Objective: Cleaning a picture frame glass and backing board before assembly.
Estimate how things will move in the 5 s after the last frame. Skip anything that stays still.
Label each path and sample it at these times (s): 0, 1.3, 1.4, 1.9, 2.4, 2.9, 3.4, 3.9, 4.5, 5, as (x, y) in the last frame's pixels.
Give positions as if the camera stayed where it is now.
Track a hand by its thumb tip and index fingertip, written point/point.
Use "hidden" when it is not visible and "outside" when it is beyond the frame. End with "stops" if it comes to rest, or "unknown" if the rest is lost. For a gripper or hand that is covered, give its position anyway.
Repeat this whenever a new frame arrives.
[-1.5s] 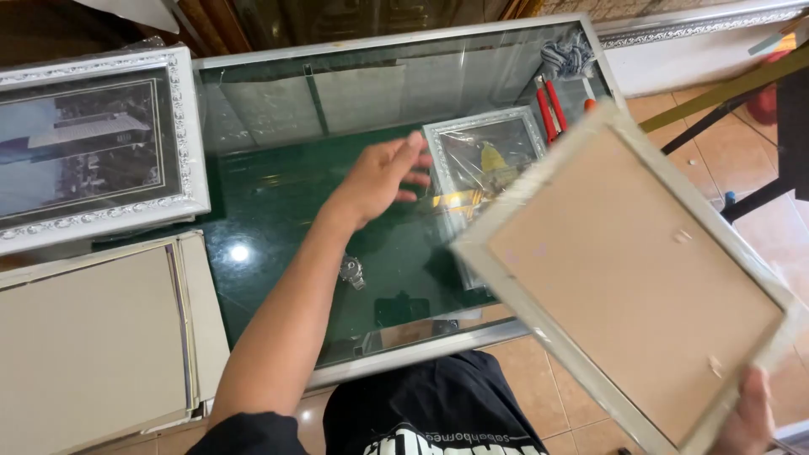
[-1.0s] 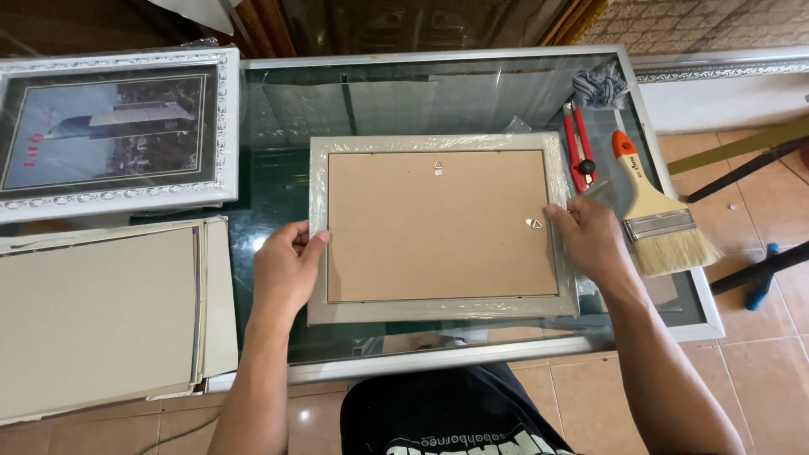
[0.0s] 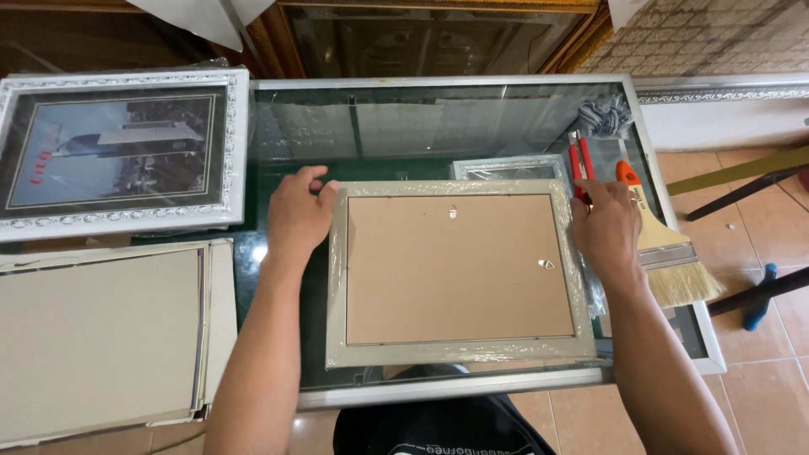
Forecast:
red utility knife: (582, 169) (367, 223) (362, 223) (358, 261) (375, 279) (363, 205) (431, 197) (569, 193) (569, 215) (598, 301)
left hand: (333, 190)/(319, 176) (334, 186)/(326, 190) stops
right hand: (575, 204)/(580, 183) (382, 227)/(373, 211) (379, 225)/(370, 209) (372, 264)/(369, 250) (399, 287)/(382, 267) (399, 202)/(368, 200) (465, 191)/(435, 188) (598, 202)/(570, 187) (594, 224)/(573, 209) (619, 317)/(604, 295)

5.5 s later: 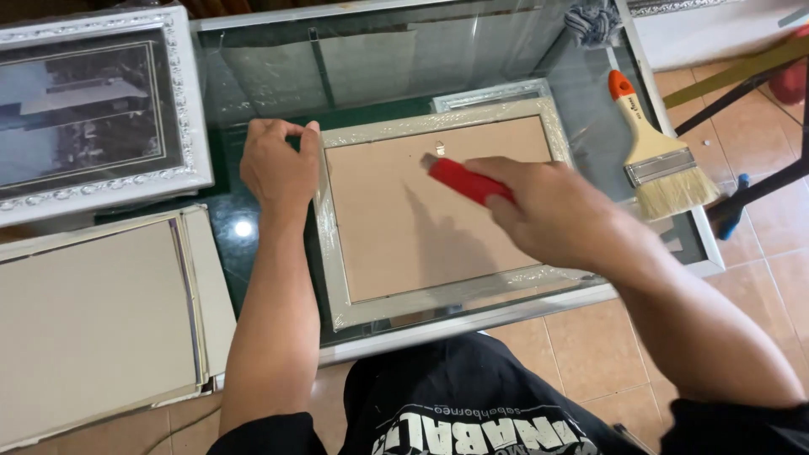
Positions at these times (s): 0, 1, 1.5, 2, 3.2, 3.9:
red utility knife: (470, 183) (376, 284) (435, 272) (608, 248) (376, 292) (495, 264)
right hand: (494, 195)/(473, 159) (401, 292)/(373, 273) (483, 270)/(441, 268) (656, 242)/(612, 238) (401, 293)/(375, 279) (532, 269)/(502, 261)

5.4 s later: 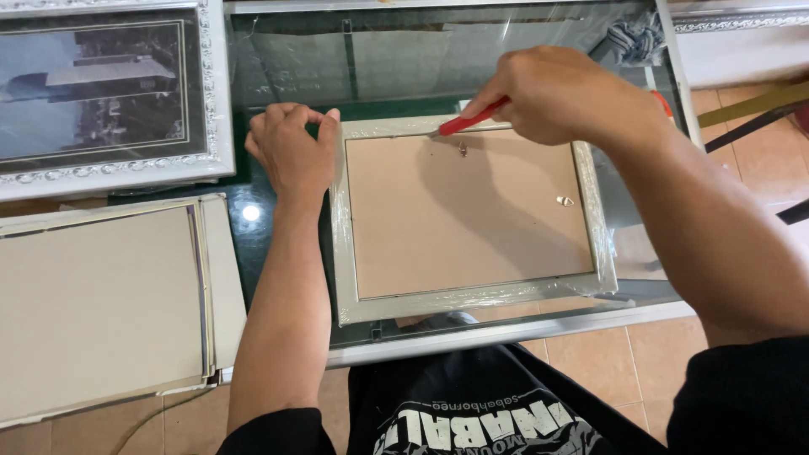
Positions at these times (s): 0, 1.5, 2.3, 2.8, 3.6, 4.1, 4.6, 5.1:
red utility knife: (473, 119) (666, 211) (619, 162) stops
left hand: (335, 118)/(324, 128) (330, 116)/(319, 130) (391, 149)/(382, 145) (391, 143)/(383, 139) (358, 214)/(355, 209) (355, 217)/(350, 209) (390, 293)/(379, 290) (399, 300)/(397, 297)
right hand: (499, 111)/(469, 115) (684, 227)/(667, 190) (524, 135)/(526, 127) (522, 139)/(525, 132) (578, 194)/(586, 188) (579, 197)/(582, 189) (566, 271)/(566, 261) (561, 281)/(561, 277)

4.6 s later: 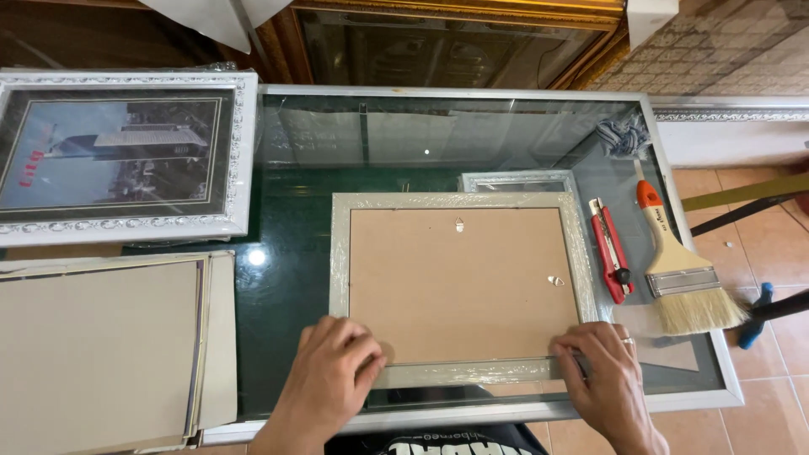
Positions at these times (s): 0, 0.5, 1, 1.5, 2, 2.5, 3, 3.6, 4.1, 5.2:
left hand: (381, 360)/(370, 357) (389, 369)/(387, 366) (391, 367)/(386, 367) (364, 288)/(347, 274) (364, 241)/(358, 234) (393, 211)/(389, 210) (396, 209)/(391, 207) (396, 210)/(391, 205) (396, 206)/(387, 199) (352, 289)/(346, 275)
right hand: (559, 350)/(560, 341) (554, 361)/(555, 357) (556, 361)/(557, 356) (575, 272)/(584, 261) (554, 233)/(558, 222) (521, 208)/(523, 202) (517, 211)/(524, 202) (519, 211)/(527, 203) (519, 211)/(530, 203) (575, 280)/(584, 269)

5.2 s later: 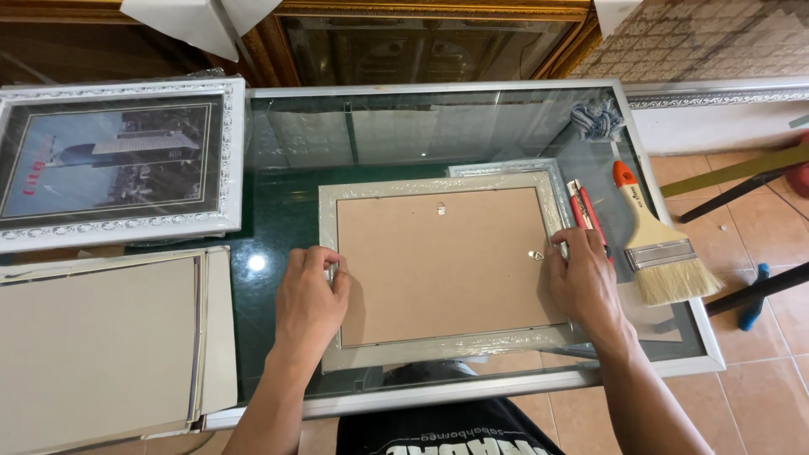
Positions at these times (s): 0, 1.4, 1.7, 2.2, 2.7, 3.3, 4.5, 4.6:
left hand: (340, 270)/(333, 258) (336, 260)/(331, 251) (340, 253)/(330, 244) (342, 182)/(335, 183) (336, 186)/(330, 185) (355, 196)/(350, 188) (372, 198)/(365, 191) (372, 199)/(365, 192)
right hand: (551, 250)/(560, 239) (547, 244)/(559, 234) (553, 242)/(561, 233) (599, 224)/(639, 194) (604, 220)/(644, 194) (544, 188)/(539, 180) (550, 238)/(538, 241) (558, 239)/(544, 238)

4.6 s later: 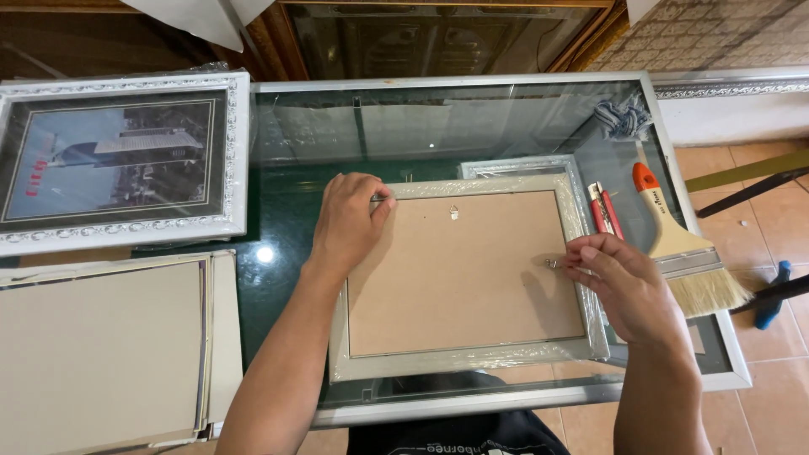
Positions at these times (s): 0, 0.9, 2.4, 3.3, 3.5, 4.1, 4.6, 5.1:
brown backing board with metal hangers: (461, 270) (462, 272) (528, 231) (454, 103) (449, 104) (448, 129) stops
clear plastic film: hidden hidden (463, 267) (463, 267) (463, 267) (463, 267) (454, 260) (434, 120)
left hand: (390, 202)/(383, 195) (392, 203)/(384, 198) (384, 190)/(357, 162) (365, 173)/(344, 157) (365, 174)/(345, 156) (362, 163)/(345, 148) (404, 312)/(387, 313) (427, 248)/(397, 181)
right hand: (587, 249)/(571, 246) (605, 248)/(587, 239) (656, 265)/(652, 241) (531, 166)/(549, 153) (530, 166)/(548, 156) (550, 170)/(561, 150) (509, 298)/(523, 298) (585, 221)/(585, 202)

